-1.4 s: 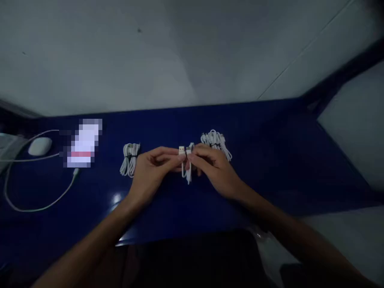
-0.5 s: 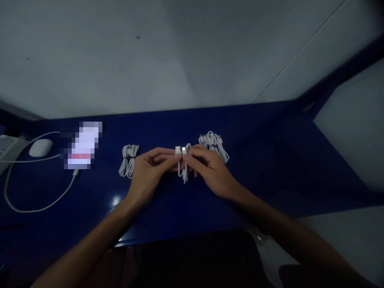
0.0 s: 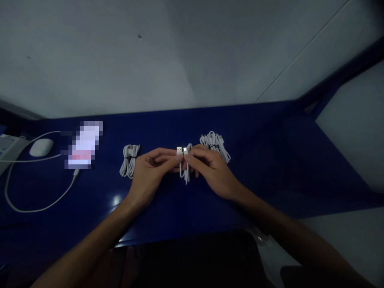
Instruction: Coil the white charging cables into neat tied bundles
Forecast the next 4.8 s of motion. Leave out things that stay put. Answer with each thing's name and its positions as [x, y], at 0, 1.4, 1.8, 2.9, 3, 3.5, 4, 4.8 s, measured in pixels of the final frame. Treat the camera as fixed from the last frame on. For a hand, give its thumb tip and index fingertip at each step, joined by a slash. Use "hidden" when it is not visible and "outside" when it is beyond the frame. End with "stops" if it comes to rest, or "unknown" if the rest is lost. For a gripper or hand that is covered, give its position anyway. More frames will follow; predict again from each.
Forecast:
white charging cable: [185, 164] [186, 164] [186, 164] [186, 164] [185, 164] [184, 165] [188, 158] [189, 155]
left hand: [184, 156]/[181, 154] [184, 157]/[180, 155] [183, 157]/[181, 155] [184, 158]/[180, 156] [184, 158]/[180, 156] [182, 156]/[178, 155] [175, 150]/[172, 158] [170, 144]/[182, 145]
right hand: [184, 157]/[184, 170] [184, 157]/[184, 171] [184, 156]/[184, 171] [183, 157]/[183, 170] [183, 157]/[183, 171] [185, 156]/[185, 172] [201, 140]/[189, 155] [198, 143]/[196, 147]

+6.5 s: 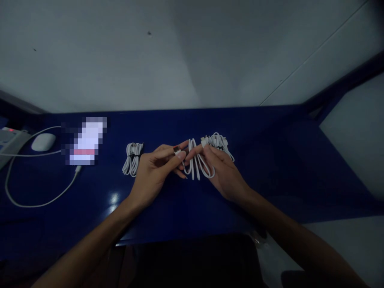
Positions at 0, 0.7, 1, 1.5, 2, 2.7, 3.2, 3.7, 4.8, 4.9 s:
left hand: [187, 153]/[190, 166] [190, 162]/[182, 154] [191, 159]/[188, 155] [191, 159]/[194, 157] [190, 159]/[192, 155] [190, 160]/[192, 156] [191, 160]/[192, 157] [192, 160]/[192, 158] [189, 159]/[189, 156] [186, 154]/[186, 153]
right hand: [202, 144]/[191, 163] [194, 154]/[194, 178] [193, 153]/[188, 180] [191, 155]/[194, 181] [190, 156]/[193, 181] [190, 156]/[194, 182] [190, 156]/[193, 182] [191, 155]/[193, 182] [191, 153]/[191, 179] [193, 151]/[188, 175]

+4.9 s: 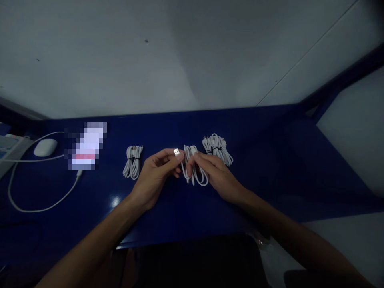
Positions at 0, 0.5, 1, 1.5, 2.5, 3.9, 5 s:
white charging cable: [193, 166] [193, 160] [192, 159] [192, 158] [192, 160] [190, 153] [189, 152]
left hand: [186, 156]/[186, 155] [180, 148]/[192, 154] [173, 145]/[187, 141] [172, 143]/[185, 135] [180, 148]/[196, 140] [175, 148]/[185, 141] [165, 147]/[175, 145]
right hand: [193, 153]/[189, 177] [202, 147]/[189, 169] [207, 146]/[209, 169] [194, 162]/[212, 167] [195, 157]/[217, 170] [208, 137]/[192, 139] [211, 135]/[196, 140]

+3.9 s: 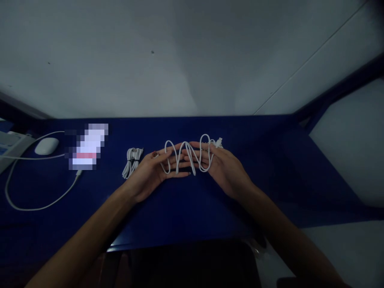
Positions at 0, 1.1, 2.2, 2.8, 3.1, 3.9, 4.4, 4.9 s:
left hand: [173, 151]/[184, 145] [164, 151]/[174, 149] [169, 152]/[183, 148] [164, 154]/[180, 146] stops
right hand: [206, 142]/[190, 143] [209, 140]/[194, 145] [207, 143]/[192, 145] [206, 143]/[190, 146] [206, 143]/[191, 145] [208, 143]/[191, 147] [208, 143]/[193, 148] [204, 145]/[189, 153]

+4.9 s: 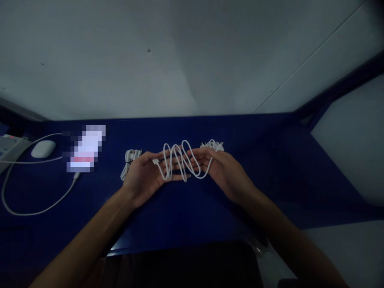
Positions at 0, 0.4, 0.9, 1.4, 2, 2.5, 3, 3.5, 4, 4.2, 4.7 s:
left hand: [164, 155]/[180, 147] [163, 156]/[180, 145] [162, 157]/[180, 143] [163, 157]/[182, 146] [162, 157]/[180, 145] [160, 156]/[179, 147] [162, 156]/[181, 148] [175, 157]/[184, 153] [167, 156]/[183, 154] [166, 156]/[183, 151] [172, 152]/[189, 153]
right hand: [205, 146]/[189, 154] [206, 144]/[193, 153] [206, 142]/[190, 148] [204, 146]/[192, 155] [208, 145]/[195, 151] [208, 143]/[193, 149] [207, 145]/[192, 152] [211, 142]/[194, 147] [212, 142]/[194, 146] [212, 141]/[194, 143] [195, 154]/[181, 151]

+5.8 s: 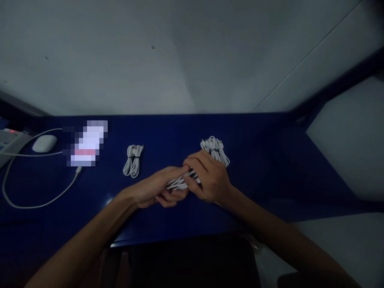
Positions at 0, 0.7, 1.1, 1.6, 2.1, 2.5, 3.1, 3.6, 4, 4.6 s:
white charging cable: [185, 180] [188, 173] [186, 168] [190, 166] [189, 169] [193, 166] [192, 170] stops
left hand: [192, 171]/[180, 193] [190, 163]/[190, 184] [187, 159]/[186, 176] [190, 168]/[191, 176] [191, 169]/[189, 185] [191, 172]/[194, 169] [190, 169]/[188, 185] [189, 167]/[188, 185] [191, 171]/[187, 180] [191, 170]/[192, 181]
right hand: [184, 175]/[180, 173] [190, 162]/[193, 170] [187, 152]/[194, 164] [192, 154]/[196, 170] [191, 160]/[193, 168] [195, 152]/[194, 162] [191, 160]/[199, 173] [190, 159]/[195, 173] [192, 154]/[198, 173] [192, 154]/[197, 171]

